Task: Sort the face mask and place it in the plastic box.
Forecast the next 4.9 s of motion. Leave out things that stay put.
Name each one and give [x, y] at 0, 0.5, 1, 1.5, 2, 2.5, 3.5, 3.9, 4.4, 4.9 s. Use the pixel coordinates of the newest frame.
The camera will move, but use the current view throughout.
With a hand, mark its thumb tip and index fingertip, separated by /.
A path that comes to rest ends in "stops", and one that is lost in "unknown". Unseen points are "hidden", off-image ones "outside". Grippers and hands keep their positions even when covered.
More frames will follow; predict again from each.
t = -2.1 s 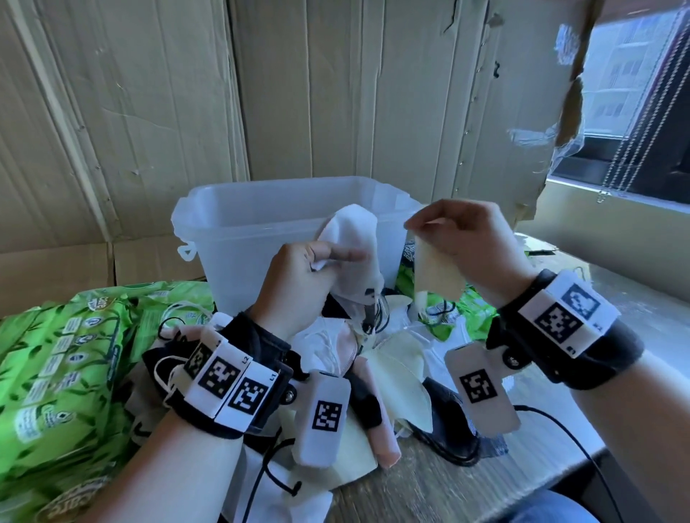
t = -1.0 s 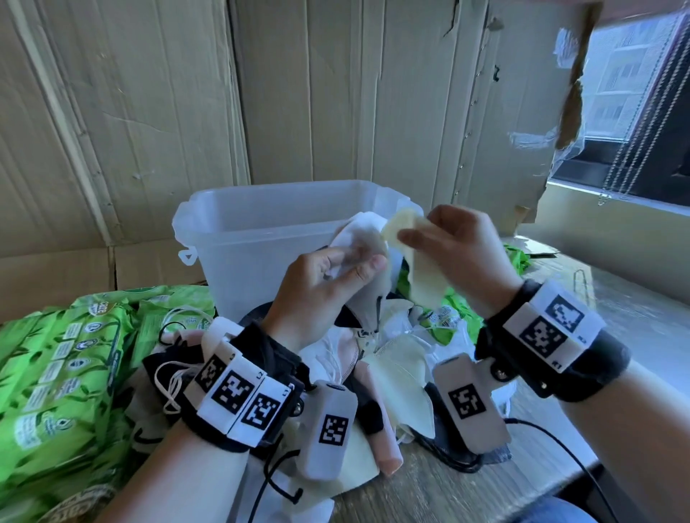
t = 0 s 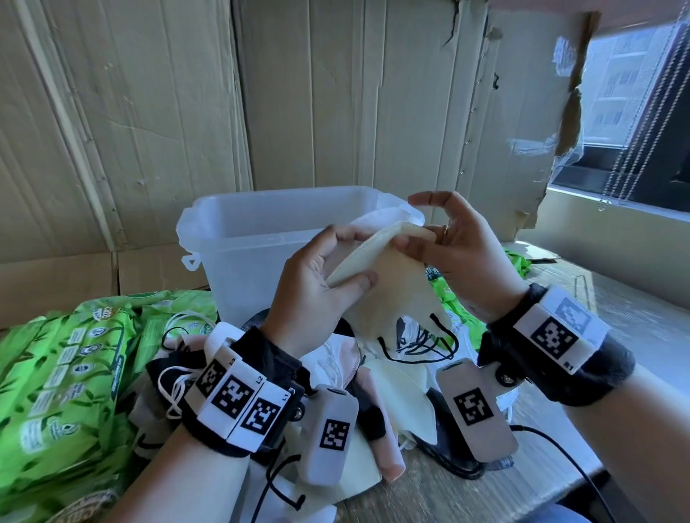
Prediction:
stack of face masks: [372, 275] [378, 278] [380, 280] [377, 278] [383, 282] [382, 290] [382, 276] [383, 282] [374, 278] [360, 272]
beige mask with black loops: [388, 283] [392, 275] [391, 275] [382, 275] [401, 263] [385, 296] [382, 276] [383, 282] [374, 278] [360, 272]
black face mask: [447, 440] [447, 440] [447, 440] [447, 440] [447, 440] [447, 440] [447, 440] [447, 440] [454, 421] [485, 318]
white face mask: hidden hidden hidden hidden hidden hidden [456, 369] [456, 369] [442, 353] [429, 337]
left hand: [379, 274]/[375, 240] [378, 270]/[379, 239] [376, 270]/[383, 247] [361, 264]/[353, 210] [356, 252]/[377, 251] [371, 278]/[381, 233] [350, 255]/[382, 228] [376, 280]/[378, 278] [367, 276]/[368, 276] [347, 264]/[357, 255]
right hand: [391, 240]/[405, 204] [401, 233]/[402, 209] [400, 231]/[405, 205] [393, 253]/[412, 248] [411, 250]/[409, 231] [372, 285]/[383, 285] [417, 305]/[421, 255] [448, 304]/[441, 273] [444, 439]/[416, 374] [472, 321]/[463, 290]

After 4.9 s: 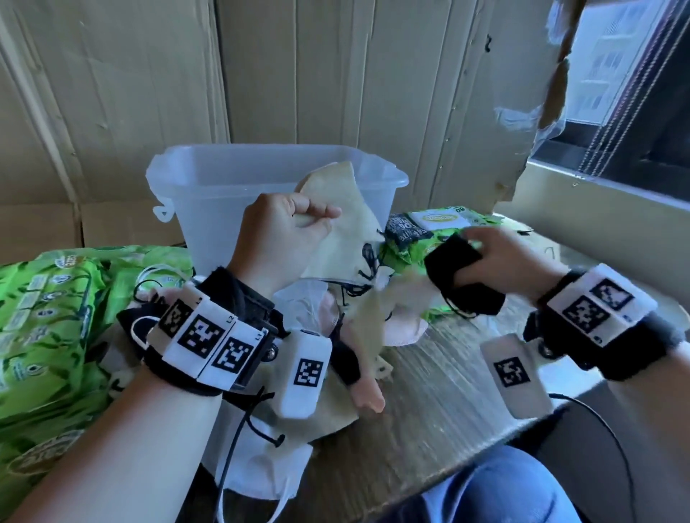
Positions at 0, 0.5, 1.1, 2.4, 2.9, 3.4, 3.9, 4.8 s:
stack of face masks: [343, 226] [356, 219] [341, 224] [342, 207] [355, 220] [335, 227] [358, 234] [359, 230]
beige mask with black loops: [343, 226] [354, 196] hidden [353, 176] [370, 194] [345, 199] [379, 209] hidden
black face mask: [461, 275] [394, 220] [326, 200] [326, 185] [343, 201] [321, 215] [346, 211] [349, 209]
white face mask: [408, 293] [391, 162] [382, 215] [374, 245] [378, 270] [399, 281] [375, 284] [376, 288]
left hand: [330, 218]/[341, 209] [395, 215]/[387, 216] [359, 229]/[340, 236] [365, 225]/[359, 221] [369, 253]/[373, 222] [331, 171]/[351, 223] [372, 245]/[372, 240] [380, 252]/[382, 239]
right hand: [448, 280]/[442, 251] [367, 230]/[382, 217] [384, 240]/[362, 190] [385, 239]/[389, 216] [369, 230]/[386, 223] [393, 238]/[406, 244] [369, 257]/[379, 254] [361, 272]/[373, 245]

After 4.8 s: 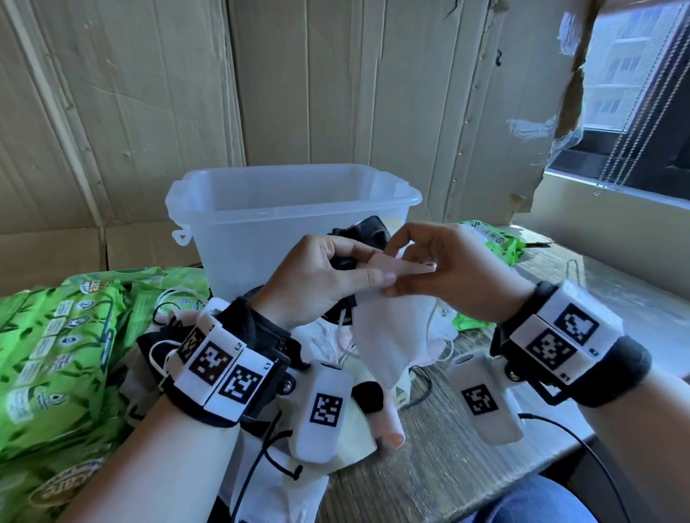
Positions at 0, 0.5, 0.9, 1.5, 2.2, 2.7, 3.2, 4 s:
stack of face masks: [372, 253] [373, 262] [382, 262] [397, 283] [400, 288] [374, 268] [386, 250] [379, 259]
beige mask with black loops: hidden hidden hidden hidden hidden [378, 255] [392, 237] [382, 238]
black face mask: [361, 237] [357, 251] [366, 243] [389, 238] [433, 233] [489, 219] [383, 306] [385, 283]
white face mask: [390, 315] [389, 311] [394, 308] [391, 333] [392, 330] [383, 312] [382, 325] [382, 351]
left hand: [394, 275]/[395, 261] [381, 292]/[392, 222] [382, 278]/[394, 270] [394, 304]/[402, 300] [389, 296]/[388, 297] [373, 284]/[369, 248] [388, 266]/[380, 293] [384, 234]/[388, 279]
right hand: [375, 296]/[387, 267] [375, 288]/[389, 256] [390, 239]/[395, 252] [400, 210]/[411, 211] [454, 177]/[460, 180] [496, 167]/[513, 177] [405, 277]/[397, 255] [385, 325]/[386, 323]

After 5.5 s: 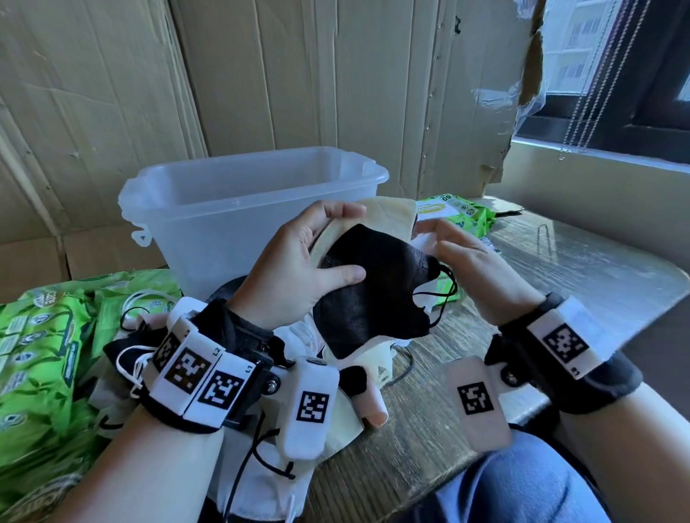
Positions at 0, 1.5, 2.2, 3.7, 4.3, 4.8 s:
stack of face masks: [377, 248] [356, 249] [356, 246] [365, 259] [364, 252] [353, 266]
beige mask with black loops: [386, 216] [358, 232] [356, 232] [368, 250] [369, 239] [344, 221]
black face mask: [375, 289] [355, 297] [347, 283] hidden hidden hidden
white face mask: hidden [386, 306] [392, 289] [385, 328] [403, 304] [361, 272]
left hand: [365, 274]/[366, 217] [364, 264]/[376, 261] [358, 268]/[368, 254] [370, 263]/[374, 274] [371, 265]/[375, 259] [364, 255]/[358, 262]
right hand: [418, 248]/[402, 239] [364, 277]/[380, 240] [403, 245]/[421, 239] [381, 273]/[395, 272] [396, 280]/[422, 274] [351, 281]/[339, 275]

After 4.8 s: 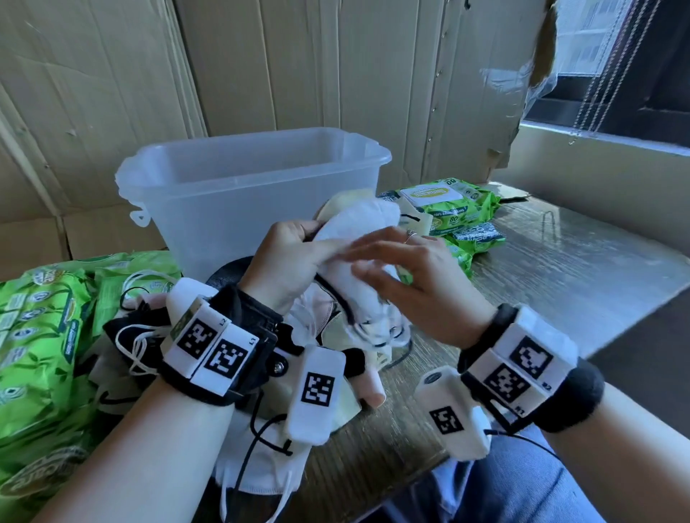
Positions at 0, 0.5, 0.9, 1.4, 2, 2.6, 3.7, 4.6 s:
stack of face masks: [354, 248] [376, 260] [381, 260] [383, 229] [371, 217] [340, 243] [297, 243] [327, 239]
white face mask: [361, 253] [383, 263] [387, 258] [390, 218] [371, 212] [340, 239] [297, 237] [330, 205]
beige mask with black loops: [414, 219] [414, 219] [414, 219] [414, 219] [414, 219] [414, 219] [361, 261] [357, 246]
left hand: [364, 237]/[358, 243] [366, 253]/[373, 247] [362, 258]/[385, 244] [345, 199]/[313, 170] [352, 233]/[344, 171] [316, 248]/[336, 225] [272, 230]/[298, 213] [347, 224]/[345, 231]
right hand: [350, 261]/[339, 256] [394, 228]/[407, 223] [397, 222]/[417, 200] [398, 223]/[398, 218] [405, 230]/[420, 191] [385, 302]/[383, 277] [372, 271]/[378, 270] [378, 228]/[352, 205]

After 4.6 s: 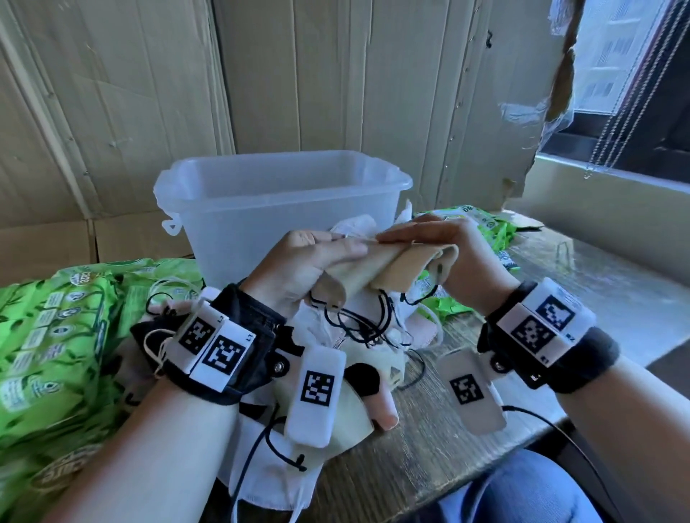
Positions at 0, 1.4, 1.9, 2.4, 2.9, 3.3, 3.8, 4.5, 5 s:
stack of face masks: [350, 259] [348, 224] [337, 227] [351, 220] [360, 232] [371, 247] [384, 270] [350, 258] [353, 247]
white face mask: [356, 226] [351, 208] [340, 207] [351, 196] [360, 203] [368, 211] [373, 227] [340, 217] [338, 206]
beige mask with black loops: [388, 270] [398, 253] [385, 254] [385, 250] [381, 267] [387, 276] [397, 286] [361, 265] [364, 252]
thin white face mask: [404, 213] [403, 188] [394, 187] [400, 178] [433, 193] [431, 203] [414, 218] [460, 198] [440, 238]
left hand: [372, 246]/[367, 252] [367, 241]/[371, 238] [324, 180]/[365, 233] [376, 246]/[378, 229] [363, 262]/[365, 208] [369, 267]/[376, 236] [376, 268]/[375, 253] [346, 245]/[334, 228] [358, 228]/[370, 235]
right hand: [400, 252]/[376, 228] [402, 248]/[412, 243] [378, 269]/[388, 241] [389, 244]/[396, 204] [393, 238]/[419, 226] [456, 194]/[468, 161] [429, 213]/[394, 247] [442, 230]/[465, 196] [423, 220]/[459, 236]

